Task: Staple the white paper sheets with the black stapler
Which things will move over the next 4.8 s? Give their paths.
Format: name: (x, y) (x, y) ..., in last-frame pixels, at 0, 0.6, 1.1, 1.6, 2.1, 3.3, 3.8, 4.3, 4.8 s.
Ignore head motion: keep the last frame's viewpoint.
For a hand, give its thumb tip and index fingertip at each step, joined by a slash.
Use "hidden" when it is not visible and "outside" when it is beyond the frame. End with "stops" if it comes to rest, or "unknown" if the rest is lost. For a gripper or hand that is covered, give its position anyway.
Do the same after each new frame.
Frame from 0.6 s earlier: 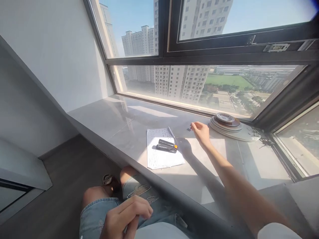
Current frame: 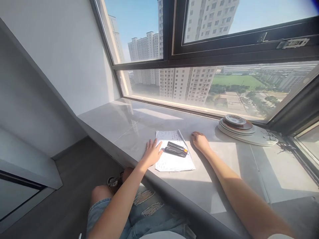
white paper sheets: (173, 152) (173, 152) (173, 152) (173, 152) (173, 152) (197, 166) (167, 152) (174, 155) (178, 157)
left hand: (162, 151)/(162, 142) (166, 151)/(168, 145) (162, 149)/(166, 144) (164, 150)/(170, 146) (164, 150)/(170, 147) (160, 147)/(164, 142) (149, 139)/(149, 136) (148, 140)/(150, 138) (160, 145)/(163, 141)
right hand: (194, 137)/(191, 135) (195, 136)/(191, 135) (180, 148)/(176, 146) (181, 142)/(178, 144) (192, 138)/(189, 137) (193, 140)/(192, 136) (162, 134)/(163, 127) (165, 138)/(164, 131) (172, 136)/(170, 129)

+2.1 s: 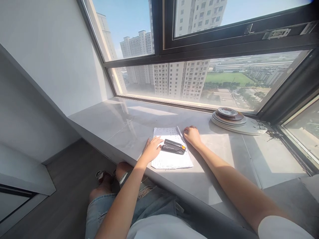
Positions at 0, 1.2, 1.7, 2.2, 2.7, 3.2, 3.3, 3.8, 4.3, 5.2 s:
black stapler with orange button: (174, 147) (174, 147) (174, 147) (174, 147) (174, 147) (176, 148) (186, 148) (213, 148) (203, 146) (198, 146)
white paper sheets: (171, 149) (190, 158) (161, 147) (168, 149) (172, 150) (175, 147) stops
left hand: (159, 146)/(165, 142) (155, 143)/(159, 138) (143, 136)/(143, 132) (143, 137)/(145, 135) (155, 141)/(158, 137) (159, 143)/(161, 138) (159, 143)/(161, 138) (166, 143)/(167, 139) (189, 156)/(195, 151) (194, 158)/(201, 154)
right hand: (187, 132)/(184, 132) (188, 134)/(187, 131) (156, 130)/(158, 124) (160, 133)/(159, 127) (167, 131)/(165, 125) (180, 152)/(181, 148) (190, 150)/(190, 148) (217, 151)/(215, 147) (207, 149)/(201, 141) (203, 144)/(197, 141)

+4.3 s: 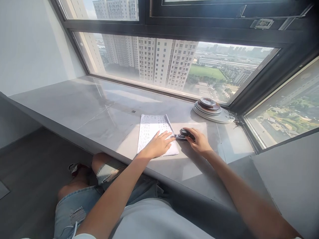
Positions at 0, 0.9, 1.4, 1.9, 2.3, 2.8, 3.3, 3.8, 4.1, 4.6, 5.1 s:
black stapler with orange button: (186, 135) (182, 135) (182, 134) (181, 134) (182, 135) (182, 135) (181, 134) (181, 134) (180, 135) (183, 135) (193, 132)
left hand: (171, 144)/(177, 139) (176, 146)/(182, 142) stops
right hand: (187, 137)/(183, 130) (185, 133)/(179, 130) (184, 133)/(179, 130) (183, 133)/(178, 128) (183, 133)/(178, 128) (182, 133)/(178, 130) (182, 133)/(177, 130) (182, 133)/(177, 131) (181, 135)/(177, 133) (185, 135)/(180, 130) (193, 134)/(193, 129)

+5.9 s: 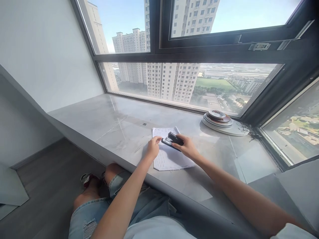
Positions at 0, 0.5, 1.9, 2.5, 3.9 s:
black stapler with orange button: (173, 141) (172, 146) (165, 144) (170, 143) (172, 146)
left hand: (156, 144)/(163, 139) (157, 139)/(160, 138) (153, 134)/(158, 136) (156, 135)/(154, 133) (146, 128)/(148, 125)
right hand: (173, 144)/(175, 142) (171, 148)/(169, 145) (172, 149)/(161, 145) (170, 147)/(170, 143) (189, 133)/(188, 132)

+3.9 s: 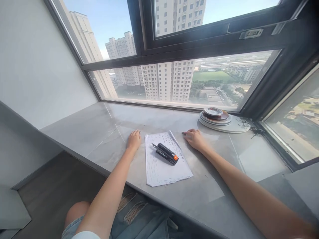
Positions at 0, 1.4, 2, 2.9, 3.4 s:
short staple strip: hidden (142, 131) (144, 135) (145, 136) (147, 136)
left hand: (140, 135)/(142, 131) (142, 131)/(144, 132) (144, 133)/(145, 134) (147, 133)/(146, 135) (152, 138)/(150, 137)
right hand: (186, 136)/(185, 134) (187, 136)/(183, 135) (187, 136)/(183, 135) (175, 144)/(174, 144) (169, 157)/(168, 151)

